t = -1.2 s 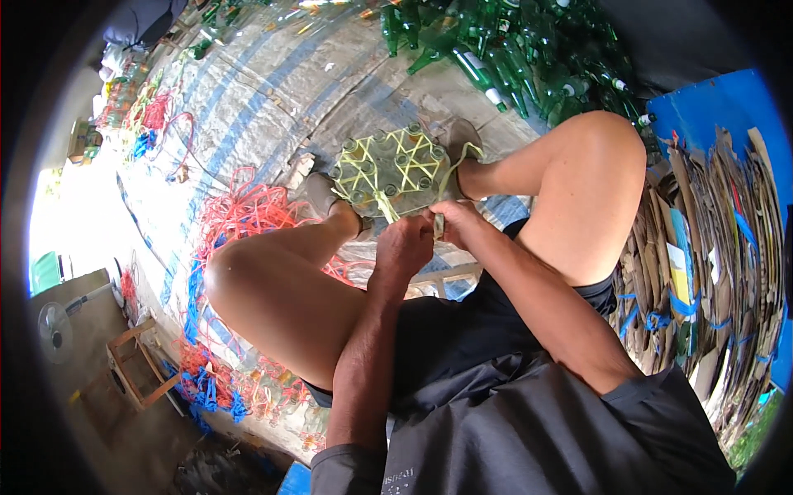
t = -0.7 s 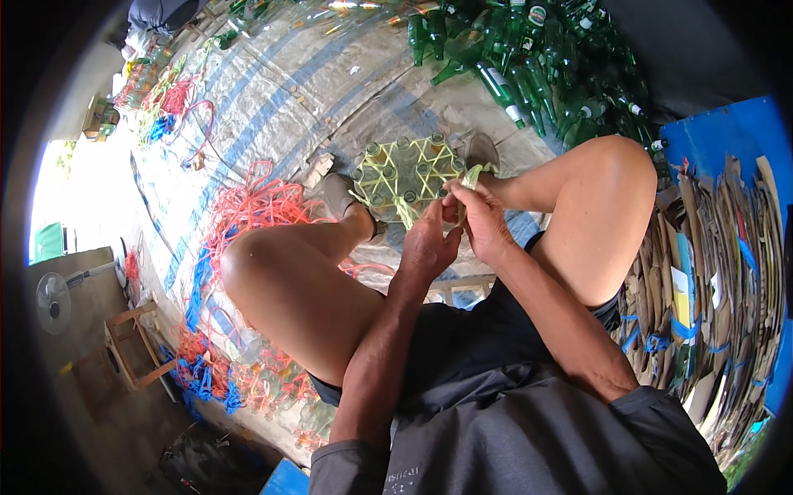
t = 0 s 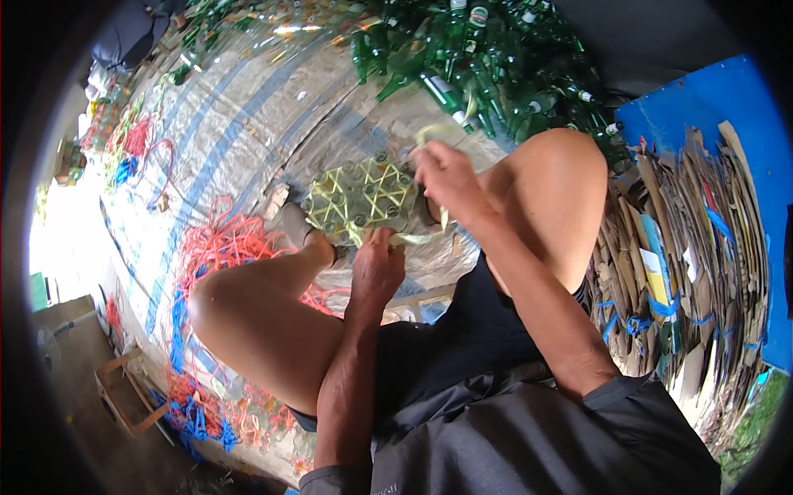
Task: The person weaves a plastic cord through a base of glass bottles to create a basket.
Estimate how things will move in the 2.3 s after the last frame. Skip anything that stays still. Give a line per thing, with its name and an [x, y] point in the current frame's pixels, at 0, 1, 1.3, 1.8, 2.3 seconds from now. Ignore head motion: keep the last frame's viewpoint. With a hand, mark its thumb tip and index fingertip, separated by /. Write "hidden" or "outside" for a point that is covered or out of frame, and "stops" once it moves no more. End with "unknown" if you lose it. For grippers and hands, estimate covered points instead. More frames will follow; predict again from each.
yellow-green plastic cord: [403, 238] [354, 202] [365, 208] [378, 202] [375, 203]
left hand: [396, 246]/[394, 235] [340, 196]/[336, 191] [352, 208]/[353, 189] [375, 208]/[370, 177] [373, 211]/[367, 184]
right hand: [415, 155]/[419, 163] [495, 139]/[491, 124] [520, 149]/[518, 136] [496, 159]/[501, 146] [493, 163]/[493, 147]

